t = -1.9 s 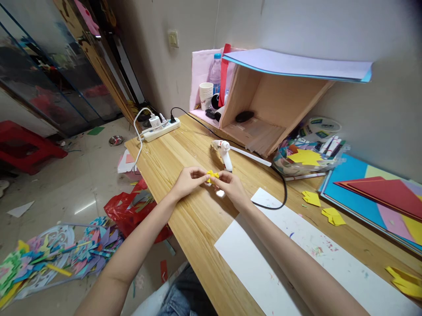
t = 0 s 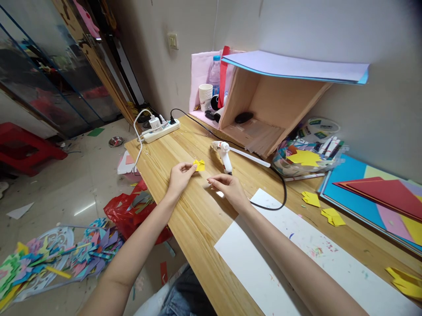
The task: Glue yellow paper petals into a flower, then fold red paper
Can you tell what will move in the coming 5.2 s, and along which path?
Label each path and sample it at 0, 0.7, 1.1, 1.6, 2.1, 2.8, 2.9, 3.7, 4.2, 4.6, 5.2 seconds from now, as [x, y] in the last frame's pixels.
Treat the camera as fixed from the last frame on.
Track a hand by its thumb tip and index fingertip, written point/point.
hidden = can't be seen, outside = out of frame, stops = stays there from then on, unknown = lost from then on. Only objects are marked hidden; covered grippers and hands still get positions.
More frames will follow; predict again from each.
left hand: [199, 165]/[196, 166] [199, 165]/[196, 166] [199, 165]/[196, 166] [204, 171]/[200, 169] [214, 183]/[219, 181] [212, 183]/[213, 183] [211, 183]/[212, 183] [209, 181]/[209, 182] [209, 182]/[210, 182] [207, 178]/[208, 179] [223, 179]/[223, 182]
right hand: [210, 181]/[208, 181] [212, 179]/[208, 181] [210, 181]/[206, 183] [209, 185]/[209, 183] [213, 183]/[215, 187] [212, 183]/[214, 187] [212, 182]/[214, 186] [214, 181]/[215, 181] [217, 180]/[214, 178] [223, 176]/[216, 174] [252, 184]/[245, 186]

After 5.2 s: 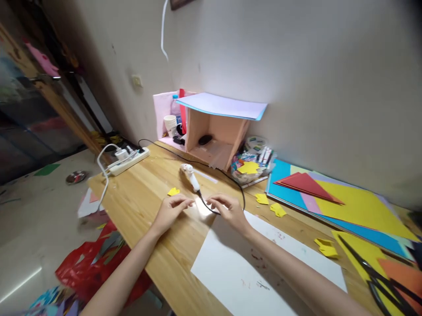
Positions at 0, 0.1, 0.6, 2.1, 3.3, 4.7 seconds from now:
white hot glue gun: [190, 175] [190, 175] [190, 175] [190, 175] [190, 175] [193, 191]
folded yellow paper petal: [173, 191] [173, 191] [173, 191] [241, 212] [280, 231] [172, 196]
folded yellow paper petal: [326, 248] [326, 248] [326, 248] [326, 248] [284, 235] hidden
left hand: [190, 200]/[192, 203] [187, 194]/[188, 195] [170, 186]/[170, 186] [244, 215]/[240, 209] [284, 225]/[278, 221] [170, 192]/[170, 193]
right hand: [213, 200]/[209, 202] [236, 188]/[230, 188] [248, 157]/[243, 159] [271, 217]/[265, 217] [291, 224]/[285, 226] [191, 200]/[192, 205]

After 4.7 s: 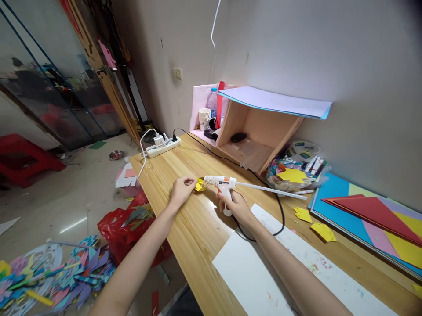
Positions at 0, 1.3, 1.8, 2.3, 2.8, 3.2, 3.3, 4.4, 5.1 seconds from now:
white hot glue gun: [223, 185] [224, 185] [225, 184] [225, 171] stops
folded yellow paper petal: [200, 185] [200, 186] [199, 186] [201, 184] [206, 186] [207, 190] stops
left hand: [198, 182]/[197, 183] [198, 182]/[197, 183] [198, 182]/[197, 182] [198, 182]/[199, 179] [202, 184]/[204, 179] [205, 185]/[210, 184] [207, 186]/[209, 186] [211, 189]/[208, 190] [210, 188]/[207, 190]
right hand: [220, 194]/[219, 199] [221, 193]/[224, 207] [221, 192]/[223, 201] [222, 179]/[222, 177] [209, 197]/[208, 197] [208, 196]/[207, 199] [208, 197]/[207, 200] [207, 199]/[206, 204] [211, 195]/[209, 199]

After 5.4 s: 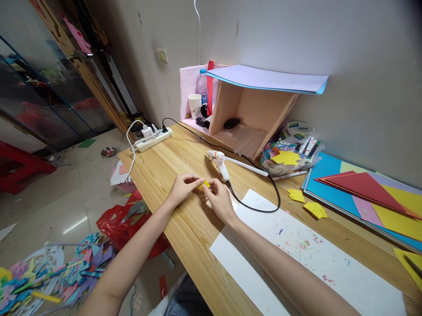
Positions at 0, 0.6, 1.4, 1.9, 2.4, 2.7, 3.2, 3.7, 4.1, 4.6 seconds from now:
white hot glue gun: [219, 162] [219, 162] [215, 175] [214, 176] [214, 176] [214, 175] [215, 174] [217, 153] [216, 158] [216, 158]
folded yellow paper petal: [205, 184] [192, 171] [188, 169] [188, 169] [188, 170] [189, 171] [190, 171] [192, 170] [195, 171] [202, 178]
left hand: [205, 181]/[204, 182] [189, 170]/[189, 169] [183, 170]/[181, 164] [184, 169]/[181, 163] [184, 170]/[182, 163] [185, 170]/[183, 164] [187, 171]/[185, 165] [188, 170]/[186, 166] [192, 171]/[191, 169] [200, 177]/[197, 175]
right hand: [203, 185]/[206, 188] [221, 177]/[219, 175] [213, 187]/[214, 191] [213, 187]/[214, 191] [213, 187]/[216, 192] [213, 186]/[215, 191] [214, 185]/[214, 189] [215, 163]/[213, 163] [220, 171]/[222, 166] [206, 182]/[203, 183]

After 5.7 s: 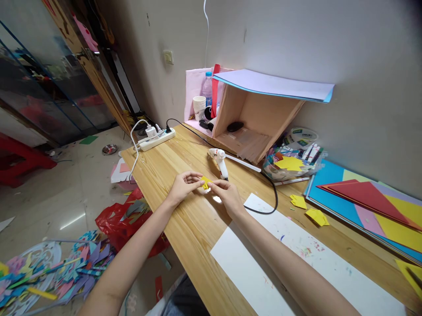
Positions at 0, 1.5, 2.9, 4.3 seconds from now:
folded yellow paper petal: [206, 183] [205, 184] [204, 184] [325, 216]
folded yellow paper petal: [317, 217] [317, 217] [317, 217] [330, 215]
left hand: [205, 183]/[202, 177] [207, 188]/[207, 178] [207, 186]/[206, 177] [331, 226]/[319, 218]
right hand: [210, 184]/[207, 186] [209, 183]/[208, 186] [209, 184]/[207, 186] [359, 227]/[342, 221]

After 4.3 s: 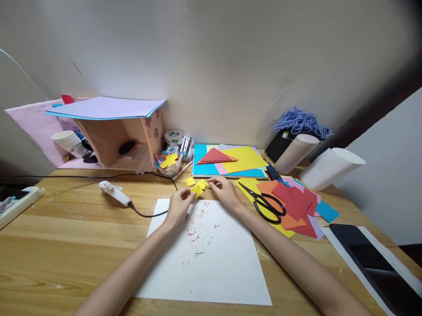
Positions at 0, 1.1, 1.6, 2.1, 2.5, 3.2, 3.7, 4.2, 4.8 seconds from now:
folded yellow paper petal: [203, 184] [200, 185] [202, 187] [205, 187] [201, 192] stops
right hand: [209, 184]/[205, 185] [204, 189]/[200, 187] [207, 186]/[202, 185] [209, 183]/[206, 180] [202, 193]/[201, 189] stops

